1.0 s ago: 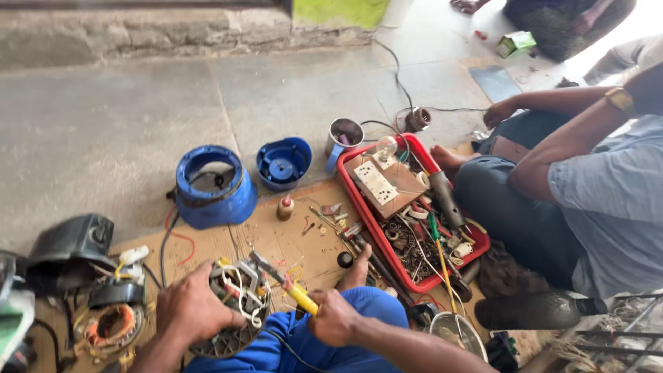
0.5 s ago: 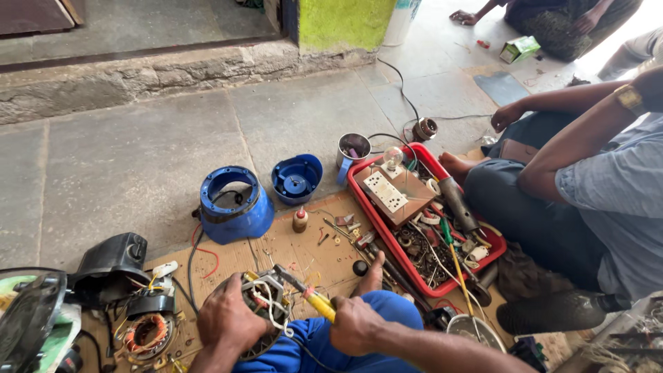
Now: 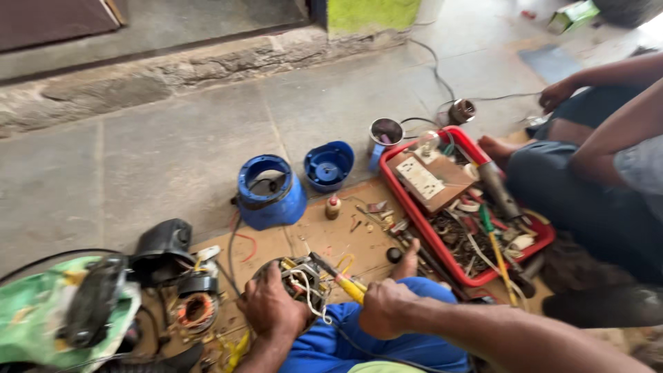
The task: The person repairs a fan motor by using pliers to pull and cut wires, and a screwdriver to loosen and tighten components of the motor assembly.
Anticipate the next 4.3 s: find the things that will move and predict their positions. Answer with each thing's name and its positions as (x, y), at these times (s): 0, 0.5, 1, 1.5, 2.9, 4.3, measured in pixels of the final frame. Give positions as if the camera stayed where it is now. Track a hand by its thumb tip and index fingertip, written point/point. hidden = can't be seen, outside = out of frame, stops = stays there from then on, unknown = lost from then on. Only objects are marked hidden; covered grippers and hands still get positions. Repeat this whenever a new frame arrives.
electric motor assembly with wires: (298, 289) (298, 289) (298, 287) (303, 285) (303, 291) (282, 283)
yellow-handled pliers: (342, 281) (343, 284) (340, 283) (341, 284) (359, 284) (445, 315)
left hand: (304, 298)/(276, 266) (312, 313)/(269, 260) (310, 315)/(271, 263) (300, 293)/(274, 260) (303, 300)/(275, 261) (264, 282)/(270, 274)
right hand: (369, 311)/(378, 299) (359, 320)/(353, 283) (357, 310)/(347, 280) (357, 314)/(345, 285) (373, 319)/(366, 299) (322, 284)/(319, 297)

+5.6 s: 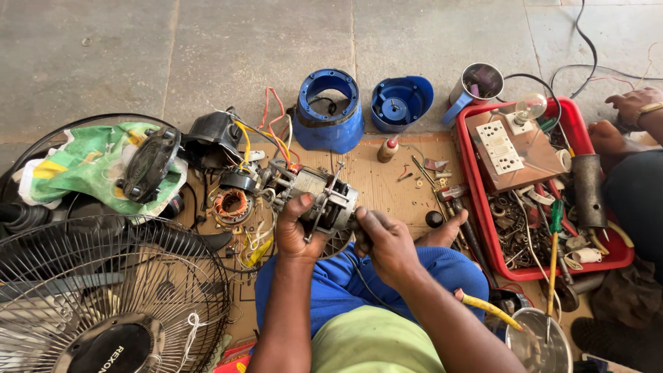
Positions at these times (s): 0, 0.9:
electric motor assembly with wires: (317, 199) (298, 207)
left hand: (305, 199)/(314, 194) (275, 188)/(304, 193)
right hand: (363, 211)/(353, 224) (411, 187)/(412, 183)

